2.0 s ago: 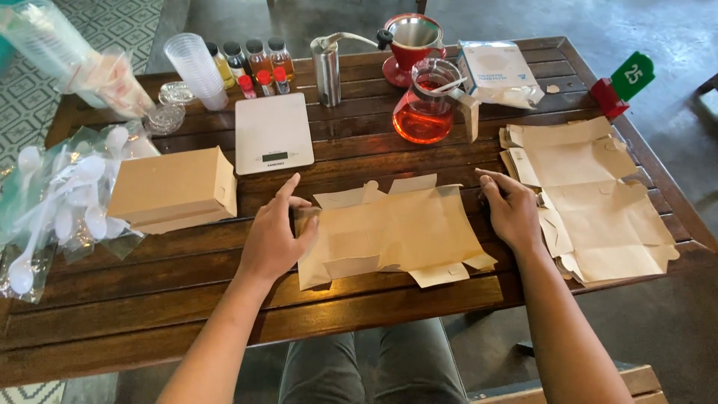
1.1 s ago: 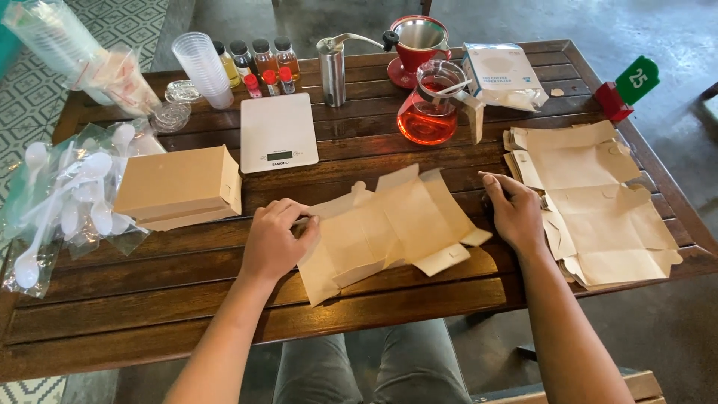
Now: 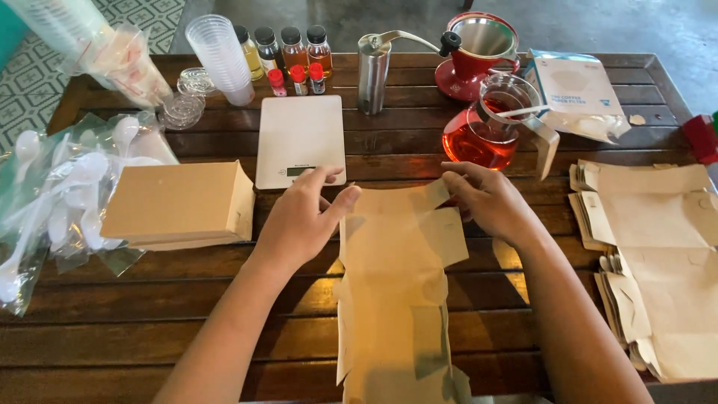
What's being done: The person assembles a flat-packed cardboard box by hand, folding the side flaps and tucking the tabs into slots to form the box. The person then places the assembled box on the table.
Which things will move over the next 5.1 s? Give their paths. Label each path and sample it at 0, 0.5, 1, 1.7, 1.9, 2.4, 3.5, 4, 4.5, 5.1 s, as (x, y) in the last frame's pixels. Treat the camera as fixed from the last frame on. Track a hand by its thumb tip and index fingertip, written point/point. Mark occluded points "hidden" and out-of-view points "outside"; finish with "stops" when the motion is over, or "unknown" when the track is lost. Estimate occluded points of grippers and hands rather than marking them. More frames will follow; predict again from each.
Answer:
brown cardboard box blank: (396, 297) (394, 277) (393, 284) (393, 291) (393, 292) (393, 293) (395, 292) (396, 295) stops
left hand: (357, 188)/(342, 171) (348, 186)/(352, 176) (355, 194)/(356, 193) (351, 204)/(354, 196) (350, 202)/(354, 195) (350, 203)/(355, 194) (429, 225)/(438, 183) (444, 223)/(447, 210) (444, 222)/(446, 209) (442, 214)/(446, 208)
right hand: (445, 174)/(441, 167) (453, 185)/(436, 177) (452, 195)/(433, 192) (438, 211)/(431, 197) (436, 213)/(432, 199) (436, 214)/(431, 202) (436, 215)/(433, 190) (448, 220)/(447, 193) stops

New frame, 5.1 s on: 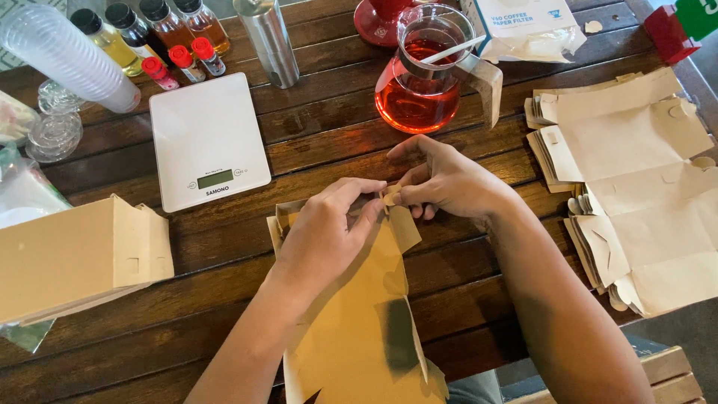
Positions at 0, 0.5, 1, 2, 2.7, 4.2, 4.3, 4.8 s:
left hand: (380, 201)/(386, 190) (375, 208)/(385, 188) (380, 210)/(388, 184) (383, 211)/(389, 183) (385, 212)/(390, 182) (375, 206)/(355, 145) (373, 207)/(350, 141) (374, 208)/(353, 139)
right hand: (396, 200)/(392, 160) (393, 200)/(389, 159) (387, 200)/(389, 162) (392, 201)/(389, 159) (387, 202)/(395, 153) (385, 227)/(377, 187) (386, 226)/(377, 190) (385, 217)/(380, 188)

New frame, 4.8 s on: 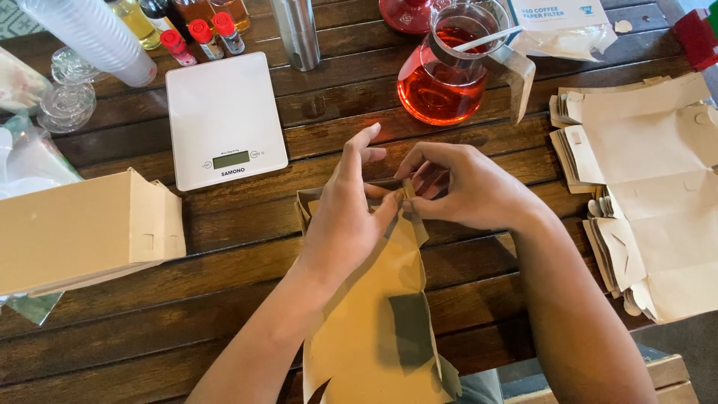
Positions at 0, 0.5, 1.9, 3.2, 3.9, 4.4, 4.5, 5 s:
brown cardboard box blank: (370, 295) (371, 296) (369, 295) (363, 292) (378, 283) (372, 285) stops
left hand: (393, 197)/(376, 125) (395, 200)/(375, 123) (397, 202)/(392, 125) (288, 183)/(275, 160) (290, 203)/(274, 157) (284, 210)/(263, 153) (284, 208)/(260, 151) (290, 207)/(256, 152)
right hand: (404, 207)/(399, 178) (401, 189)/(402, 174) (405, 190)/(405, 167) (410, 202)/(400, 164) (421, 191)/(404, 136) (316, 191)/(298, 177) (319, 196)/(303, 186) (323, 196)/(308, 186)

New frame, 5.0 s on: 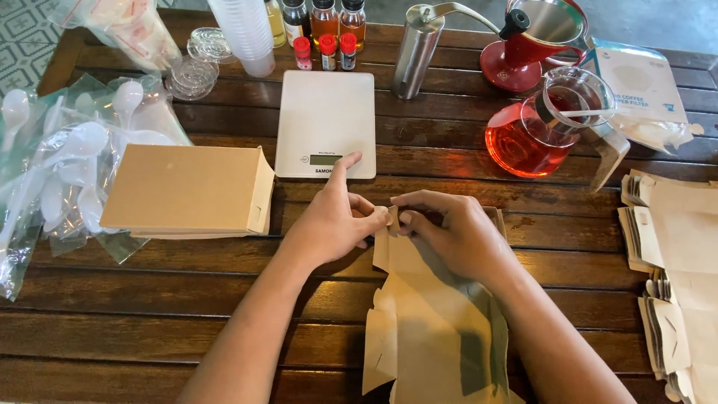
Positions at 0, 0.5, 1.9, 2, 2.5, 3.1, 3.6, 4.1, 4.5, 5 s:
brown cardboard box blank: (440, 307) (439, 308) (437, 309) (438, 309) (439, 308) (440, 309) (440, 309) (444, 306) (445, 310) (424, 309)
left hand: (384, 216)/(357, 159) (385, 218)/(357, 160) (390, 218)/(346, 151) (392, 219)/(347, 153) (403, 213)/(394, 189) (381, 204)/(399, 204) (394, 208)/(400, 200) (400, 189)/(386, 170) (398, 218)/(402, 159) (388, 216)/(386, 158)
right hand: (410, 213)/(396, 201) (405, 222)/(396, 203) (407, 233)/(394, 201) (408, 233)/(394, 202) (406, 231)/(396, 198) (407, 229)/(400, 191) (408, 231)/(396, 179) (479, 183)/(475, 161) (481, 215)/(499, 171) (471, 223)/(476, 182)

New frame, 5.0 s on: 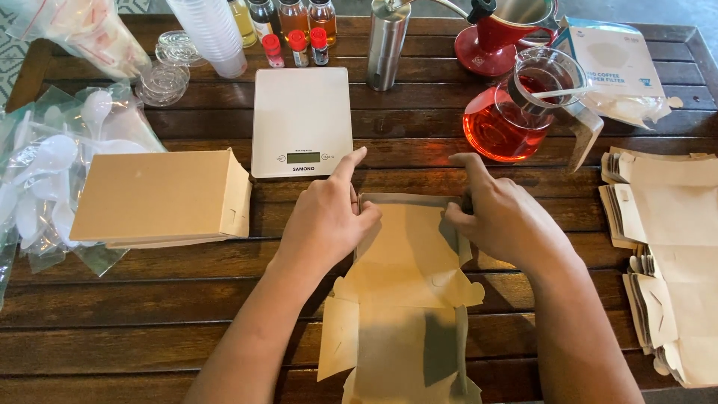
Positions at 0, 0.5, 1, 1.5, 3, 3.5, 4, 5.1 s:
left hand: (367, 209)/(362, 151) (355, 208)/(353, 152) (351, 211)/(357, 156) (354, 206)/(356, 146) (353, 210)/(356, 149) (377, 170)/(343, 125) (336, 189)/(360, 148) (303, 314)/(325, 271)
right hand: (451, 210)/(454, 169) (451, 208)/(444, 160) (456, 208)/(448, 164) (454, 203)/(443, 169) (454, 211)/(441, 175) (448, 182)/(475, 141) (470, 147)/(481, 150) (489, 296)/(477, 280)

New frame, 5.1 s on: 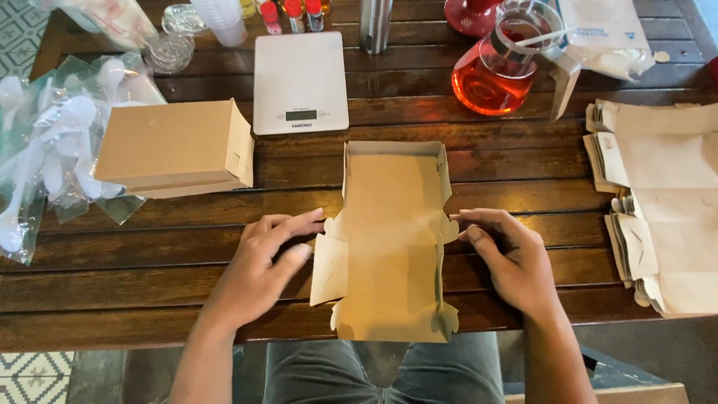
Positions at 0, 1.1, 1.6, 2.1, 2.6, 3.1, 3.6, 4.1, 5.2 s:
left hand: (303, 247)/(323, 214) (346, 261)/(336, 213) (351, 265)/(329, 210) (354, 265)/(308, 173) (341, 254)/(302, 180) (331, 252)/(302, 189) (332, 237)/(303, 183) (334, 230)/(306, 179) (336, 243)/(349, 229)
right hand: (473, 230)/(463, 217) (446, 260)/(452, 218) (454, 251)/(461, 223) (453, 251)/(465, 226) (452, 250)/(459, 224) (440, 255)/(456, 202) (450, 253)/(457, 211) (451, 255)/(457, 217) (450, 255)/(434, 238)

